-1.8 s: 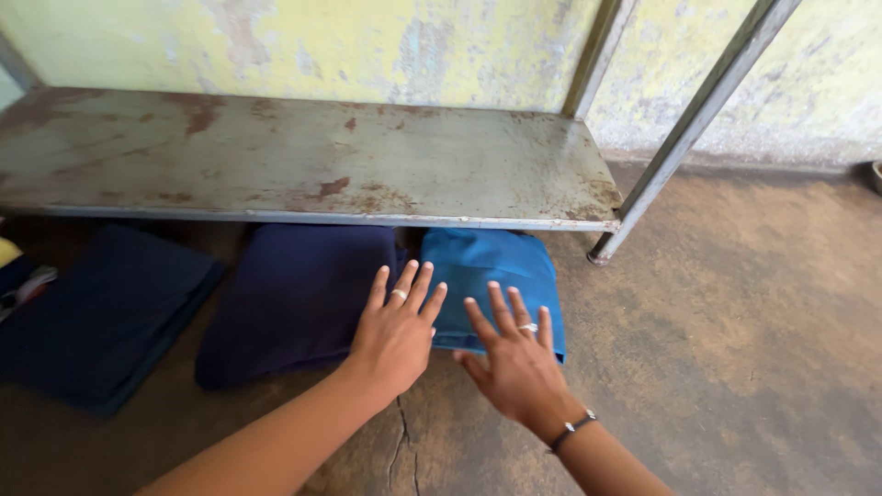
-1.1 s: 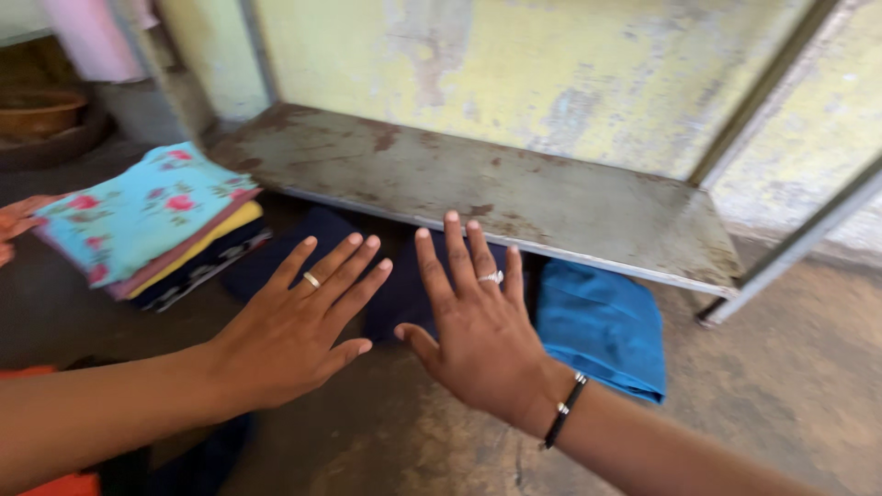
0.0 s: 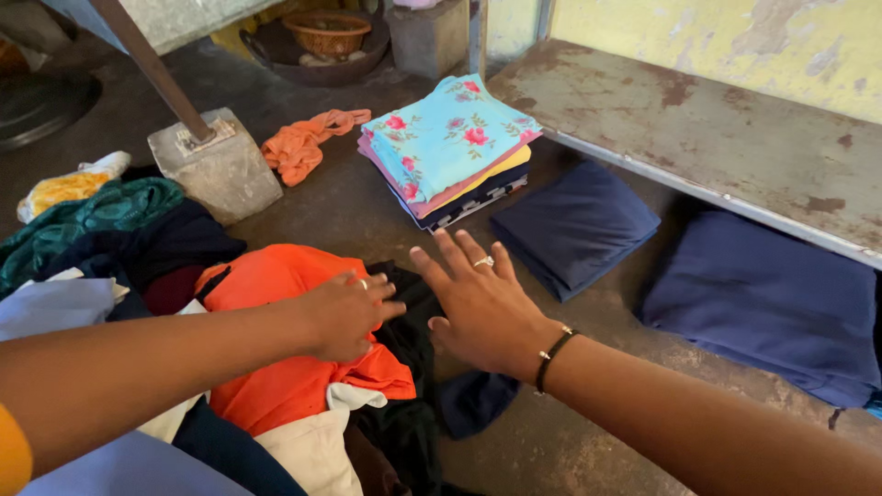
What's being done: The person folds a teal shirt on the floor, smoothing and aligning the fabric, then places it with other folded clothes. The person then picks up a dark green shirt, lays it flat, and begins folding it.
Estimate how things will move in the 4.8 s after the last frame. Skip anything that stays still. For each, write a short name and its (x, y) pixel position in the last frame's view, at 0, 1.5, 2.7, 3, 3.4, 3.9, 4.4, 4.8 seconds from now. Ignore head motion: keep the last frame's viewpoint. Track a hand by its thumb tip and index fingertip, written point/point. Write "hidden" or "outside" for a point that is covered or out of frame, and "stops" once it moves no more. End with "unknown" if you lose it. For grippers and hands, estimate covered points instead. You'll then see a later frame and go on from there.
dark green button-up shirt: (405, 411) (628, 408) outside outside outside outside outside outside
left hand: (371, 348)/(404, 306) (788, 370)/(741, 316) outside outside outside outside outside outside
right hand: (435, 329)/(419, 249) outside outside outside outside outside outside outside

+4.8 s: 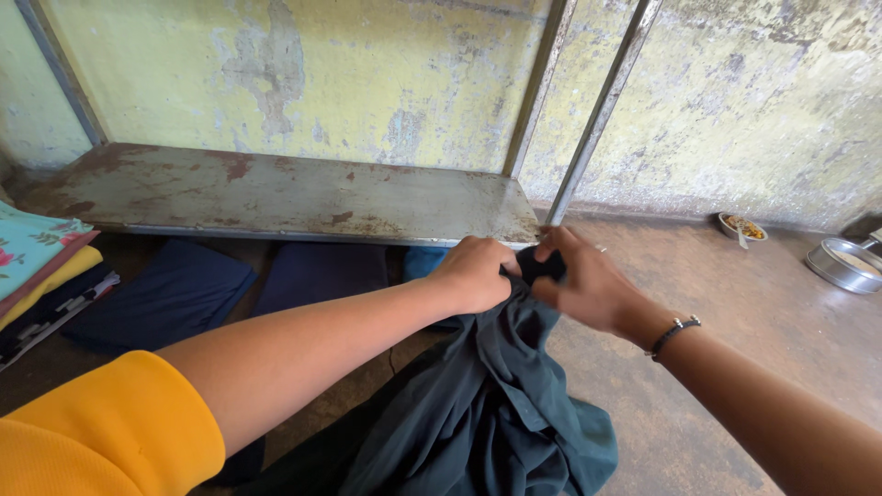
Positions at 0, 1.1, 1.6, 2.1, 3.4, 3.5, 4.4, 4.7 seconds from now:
dark green button-up shirt: (482, 406) (476, 413) (481, 412) (466, 401) (456, 403) (456, 402) (471, 352) (473, 318)
left hand: (502, 281)/(516, 275) (456, 305)/(452, 296) (449, 315)/(444, 310) (467, 271)/(463, 252) (521, 264)/(526, 262) (521, 265)/(527, 262) (474, 251)/(471, 225) (437, 262)/(435, 242)
right hand: (545, 291)/(546, 258) (540, 297)/(561, 318) (572, 297)/(570, 302) (557, 318)/(527, 290) (521, 233)/(505, 246) (523, 235)/(507, 242) (589, 139)/(576, 139) (640, 98)/(641, 95)

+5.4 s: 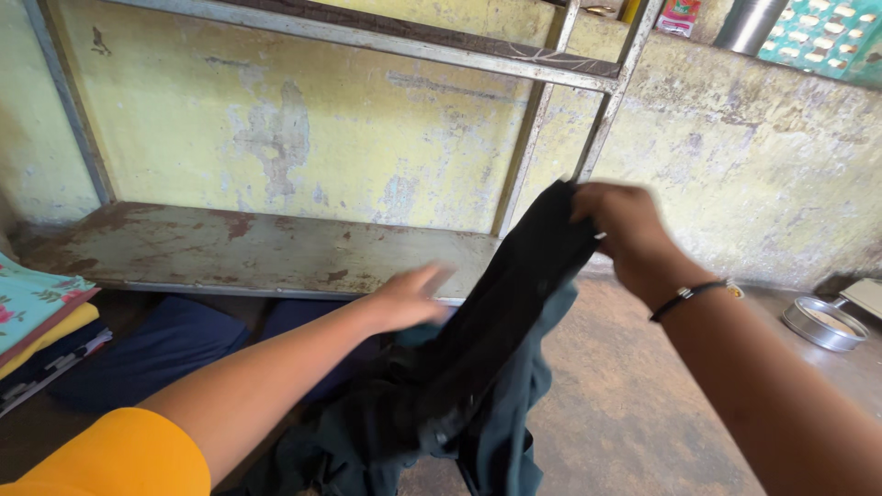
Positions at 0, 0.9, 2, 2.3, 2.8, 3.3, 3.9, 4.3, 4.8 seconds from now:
dark green button-up shirt: (462, 379) (453, 404) (477, 400) (473, 391) (502, 381) (505, 337) (513, 200) (569, 162) (509, 338)
left hand: (440, 316)/(445, 270) (513, 277)/(522, 284) (516, 276)/(485, 300) (515, 246)/(507, 264) (496, 297)/(483, 285) (519, 208)/(497, 193) outside outside (500, 221)/(493, 214)
right hand: (577, 204)/(570, 203) (551, 315)/(549, 280) (630, 306)/(630, 281) (622, 289)/(600, 283) (645, 276)/(634, 262) (665, 178)/(673, 181) outside outside (598, 249)/(614, 241)

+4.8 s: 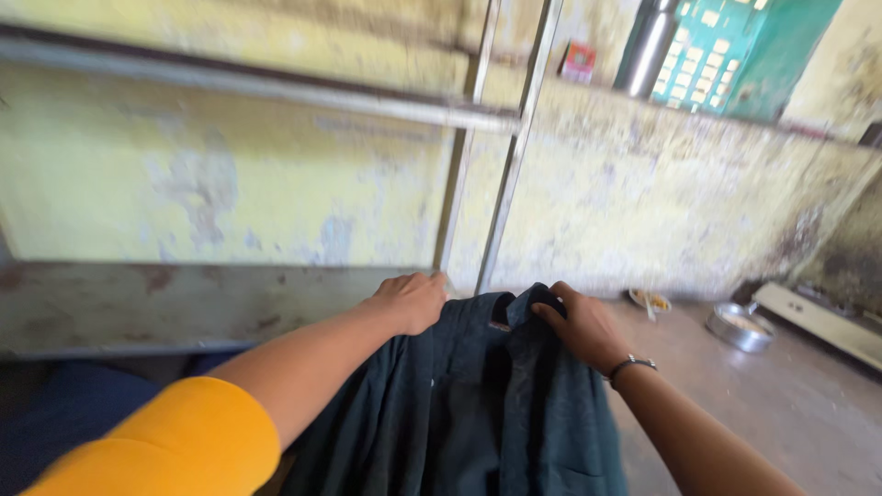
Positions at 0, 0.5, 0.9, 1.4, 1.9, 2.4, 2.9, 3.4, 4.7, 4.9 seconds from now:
dark green button-up shirt: (469, 413) outside outside outside outside outside outside outside (416, 448) (405, 440)
left hand: (444, 294)/(436, 285) (468, 423)/(464, 402) (474, 460)/(474, 451) (484, 408)/(481, 380) (399, 465)/(368, 428) (327, 485)/(313, 493) (299, 421)/(278, 401) (265, 423)/(249, 424) outside outside
right hand: (539, 309)/(552, 298) (506, 422)/(508, 394) (495, 474)/(483, 433) (492, 420)/(492, 393) (463, 457)/(455, 426) (424, 463)/(417, 422) (407, 458)/(400, 415) (379, 445)/(371, 426) (300, 444)/(293, 431) (299, 447)/(293, 435)

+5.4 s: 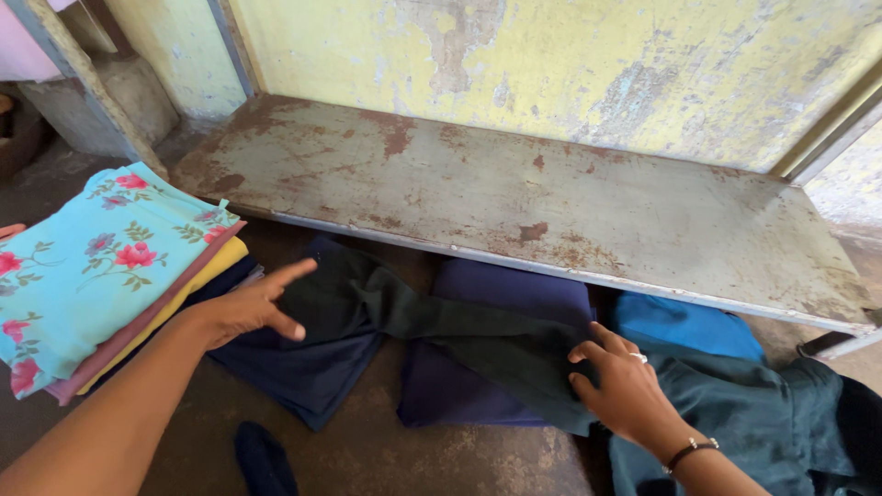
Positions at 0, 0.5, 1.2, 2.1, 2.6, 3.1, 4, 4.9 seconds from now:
dark green button-up shirt: (717, 434) (710, 428) (729, 440) outside outside outside outside outside
left hand: (296, 338)/(314, 267) (238, 222)/(241, 222) (274, 272)/(244, 236) outside/(789, 442) outside outside outside outside
right hand: (576, 380)/(573, 353) (596, 347)/(590, 326) (585, 369)/(581, 320) outside/(855, 453) outside outside outside outside

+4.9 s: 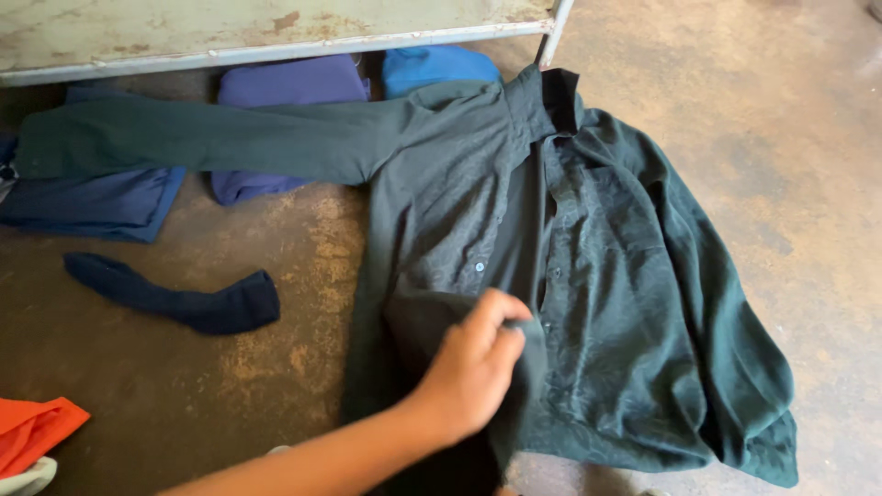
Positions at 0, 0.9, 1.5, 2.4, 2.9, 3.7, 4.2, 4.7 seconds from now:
dark green button-up shirt: (531, 262) (521, 275) (516, 271) (523, 272) (522, 270) (514, 257) stops
left hand: (517, 326)/(521, 310) (490, 429)/(470, 411) (462, 260)/(450, 256) (482, 308)/(482, 291) outside (354, 390)/(381, 379) (358, 347)/(393, 331) (348, 336)/(392, 319)
right hand: (437, 470)/(412, 438) (508, 334)/(512, 320) (528, 371)/(529, 384) (605, 372)/(600, 371) (636, 482)/(627, 455) (725, 375)/(719, 347) (720, 312)/(744, 271) (642, 330)/(627, 288)

